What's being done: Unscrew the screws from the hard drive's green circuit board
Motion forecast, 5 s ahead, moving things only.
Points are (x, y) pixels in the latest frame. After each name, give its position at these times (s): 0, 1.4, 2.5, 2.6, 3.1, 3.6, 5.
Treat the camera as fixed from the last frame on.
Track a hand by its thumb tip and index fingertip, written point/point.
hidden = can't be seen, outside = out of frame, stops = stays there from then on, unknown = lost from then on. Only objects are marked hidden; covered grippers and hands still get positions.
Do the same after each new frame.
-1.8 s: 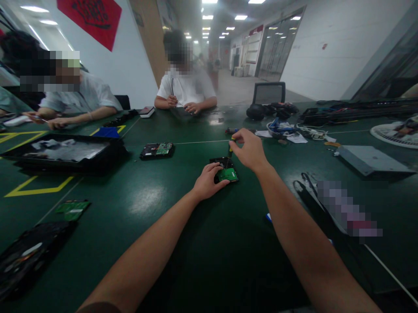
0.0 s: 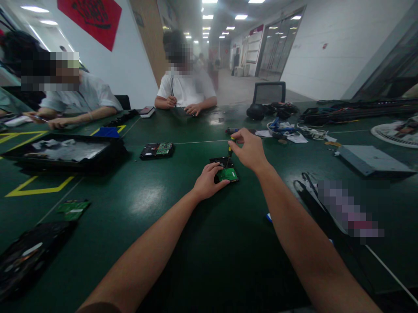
right hand: (230, 142)/(232, 139) (230, 142)/(233, 138) (228, 142)/(230, 140) (228, 142)/(230, 141) (218, 150)/(220, 144) (227, 144)/(223, 146) (227, 143)/(226, 146)

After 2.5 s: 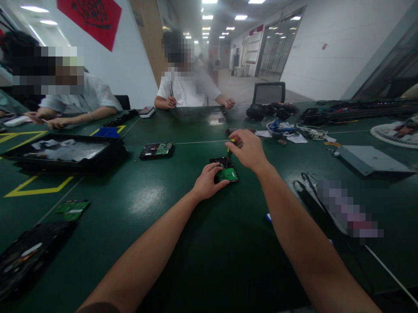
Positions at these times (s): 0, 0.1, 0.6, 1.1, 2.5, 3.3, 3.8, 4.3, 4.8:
right hand: (228, 143)/(230, 140) (228, 143)/(230, 141) (218, 150)/(221, 145) (227, 145)/(223, 146) (228, 144)/(226, 147) stops

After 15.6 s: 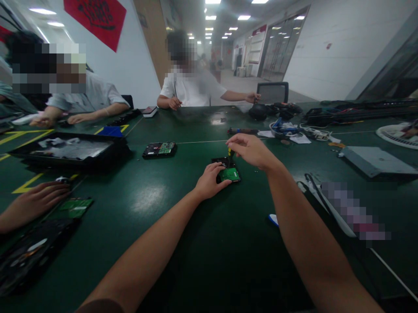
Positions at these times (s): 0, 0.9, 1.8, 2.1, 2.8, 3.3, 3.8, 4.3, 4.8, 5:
yellow and black screwdriver: (230, 154) (230, 155) (231, 157) (232, 156) (232, 157) (232, 156) (233, 150) (240, 143) (256, 162) (258, 165)
right hand: (228, 144)/(227, 146) (228, 142)/(228, 147) (228, 144)/(230, 150) (228, 144)/(229, 151) (229, 142)/(230, 150) (230, 144)/(230, 148) (233, 153)/(229, 144) (235, 144)/(235, 138) (253, 167)/(257, 169) (256, 173)/(260, 174)

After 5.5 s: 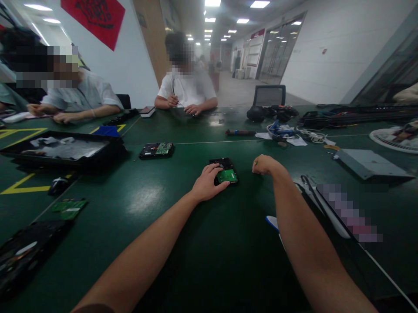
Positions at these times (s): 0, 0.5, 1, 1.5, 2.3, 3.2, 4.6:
yellow and black screwdriver: (248, 164) (240, 161) (236, 163) (237, 163) (235, 163) (240, 154) (241, 147)
right hand: (256, 172)/(254, 173) (237, 166)/(237, 165) (234, 167)/(233, 167) (235, 167)/(234, 167) (234, 167)/(232, 167) (237, 157)/(234, 155) (235, 149)/(236, 146)

